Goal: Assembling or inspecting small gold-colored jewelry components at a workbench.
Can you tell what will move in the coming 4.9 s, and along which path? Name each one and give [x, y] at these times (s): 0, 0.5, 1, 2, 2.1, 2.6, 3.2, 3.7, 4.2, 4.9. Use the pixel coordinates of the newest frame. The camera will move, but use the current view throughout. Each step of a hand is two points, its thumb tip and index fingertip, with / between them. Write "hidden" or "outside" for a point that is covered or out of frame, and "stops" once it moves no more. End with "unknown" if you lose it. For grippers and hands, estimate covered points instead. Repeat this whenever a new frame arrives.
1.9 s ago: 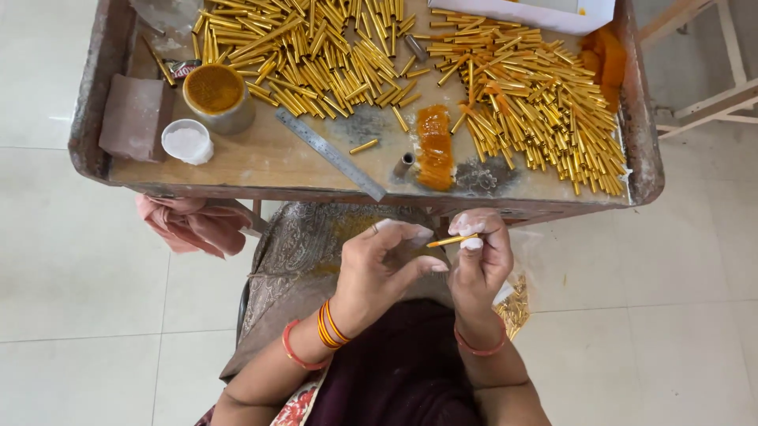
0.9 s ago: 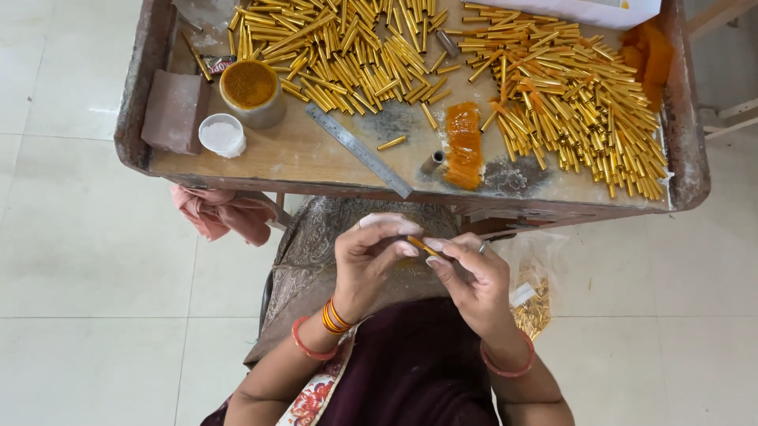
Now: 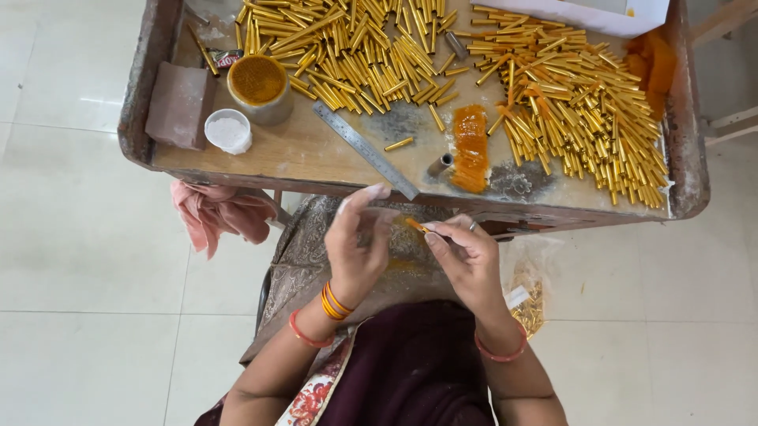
gold tube with orange bristles: [420, 227] [425, 205] [418, 202] [428, 218] [434, 226] [453, 236] hidden hidden hidden hidden
small gold tube: [399, 144] [399, 144] [399, 144] [399, 144] [399, 144] [399, 144] [423, 134] [465, 225] [466, 242] [444, 225]
left hand: [384, 213]/[377, 187] [394, 213]/[381, 180] [394, 209]/[379, 179] [394, 216]/[394, 190] [408, 223]/[407, 201] [419, 207]/[429, 197] [420, 140]/[413, 135] [459, 231]/[466, 194] [457, 253]/[469, 225] [437, 242]/[438, 235]
right hand: [429, 240]/[428, 226] [430, 216]/[432, 201] [424, 216]/[423, 200] [431, 230]/[432, 213] [438, 239]/[439, 224] [457, 248]/[460, 232] [501, 167]/[507, 159] [483, 165]/[489, 158] [484, 164]/[490, 158] [455, 254]/[451, 251]

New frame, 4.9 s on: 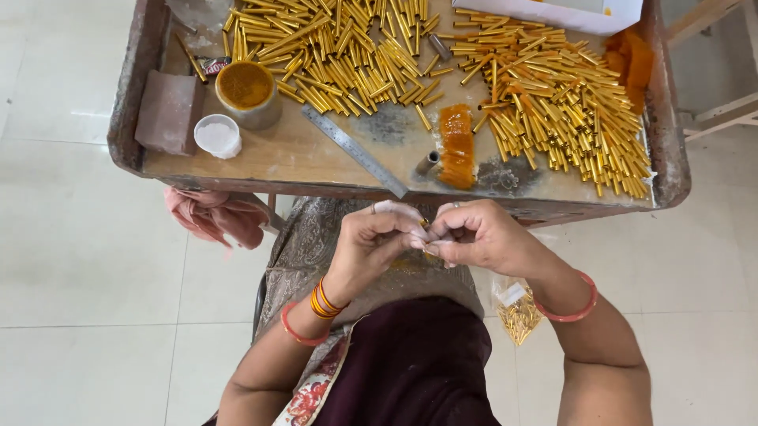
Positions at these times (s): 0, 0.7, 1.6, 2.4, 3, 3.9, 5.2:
small gold tube: [424, 225] [407, 219] [412, 238] [444, 185] [464, 231] [431, 242] [417, 252]
left hand: [417, 241]/[418, 234] [402, 234]/[410, 224] [409, 241]/[406, 233] [398, 239]/[399, 228] [438, 244]/[428, 242] [429, 253]/[435, 247] [416, 253]/[418, 247]
right hand: [435, 252]/[432, 250] [443, 241]/[445, 234] [423, 239]/[429, 233] [439, 181]/[445, 175] [483, 225]/[478, 219] [440, 241]/[441, 238] [444, 184]/[451, 182]

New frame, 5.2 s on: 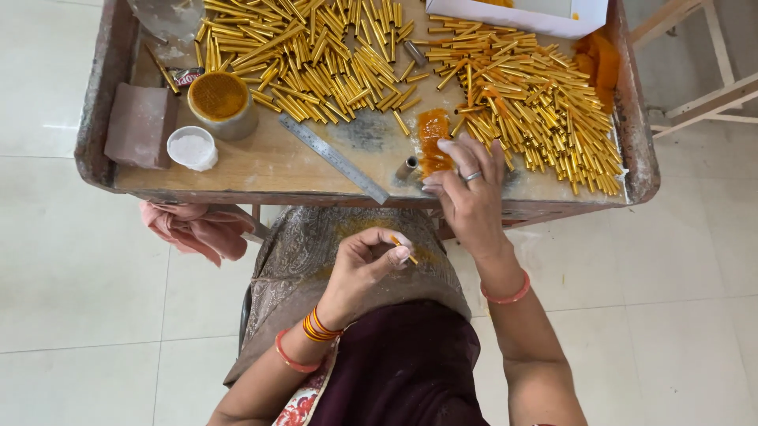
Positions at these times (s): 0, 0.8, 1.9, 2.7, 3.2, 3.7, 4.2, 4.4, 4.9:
small gold tube: [405, 251] [415, 181] [434, 223] [426, 186] [433, 188] hidden hidden hidden hidden
small gold tube: [402, 123] [402, 123] [402, 123] [402, 123] [402, 123] [402, 123] [401, 129] [401, 131] [366, 159]
left hand: [403, 251]/[406, 245] [393, 238]/[396, 238] [409, 244]/[396, 222] [393, 227]/[385, 205] [429, 264]/[418, 253] [412, 241]/[389, 192] [393, 130]/[410, 112] [388, 131]/[392, 120] [380, 206]/[384, 200]
right hand: [428, 181]/[434, 179] [414, 187]/[419, 178] [455, 217]/[452, 214] [416, 191]/[425, 183] [444, 190]/[453, 180] [401, 172]/[412, 150] [403, 179]/[418, 163] [405, 176]/[422, 159] [396, 180]/[412, 161]

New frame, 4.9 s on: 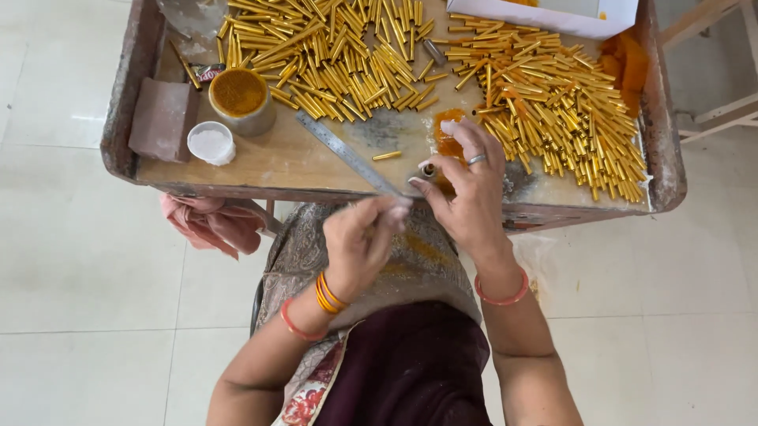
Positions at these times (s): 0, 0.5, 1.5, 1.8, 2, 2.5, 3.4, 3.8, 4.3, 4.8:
small gold tube: hidden hidden [463, 251] [464, 253] [459, 250] [416, 256] [406, 238] [403, 217] [401, 209] [403, 209]
left hand: [397, 208]/[401, 202] [411, 260]/[435, 269] [439, 268]/[428, 242] [438, 259]/[432, 255] [430, 267]/[423, 244] [402, 256]/[397, 237] [348, 230]/[363, 211] [377, 223]/[362, 188] [377, 219]/[355, 186] [381, 226]/[399, 199]
right hand: [414, 183]/[430, 164] [409, 192]/[428, 173] [481, 247]/[478, 241] [480, 254]/[479, 244] [490, 245]/[485, 241] [423, 271]/[427, 255] [410, 250]/[408, 234] [411, 226]/[413, 213] [407, 221]/[407, 205] [406, 219]/[407, 206]

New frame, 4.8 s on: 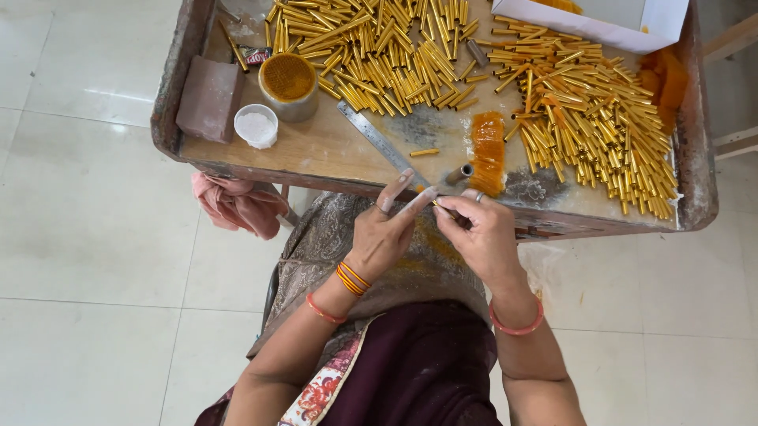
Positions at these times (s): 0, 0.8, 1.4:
small gold tube: [434, 201] [435, 214] [447, 237]
left hand: [408, 216]/[431, 190] [406, 218]/[400, 193] [410, 205]/[417, 201]
right hand: [437, 211]/[439, 198] [441, 228]/[443, 212] [454, 250]/[453, 232]

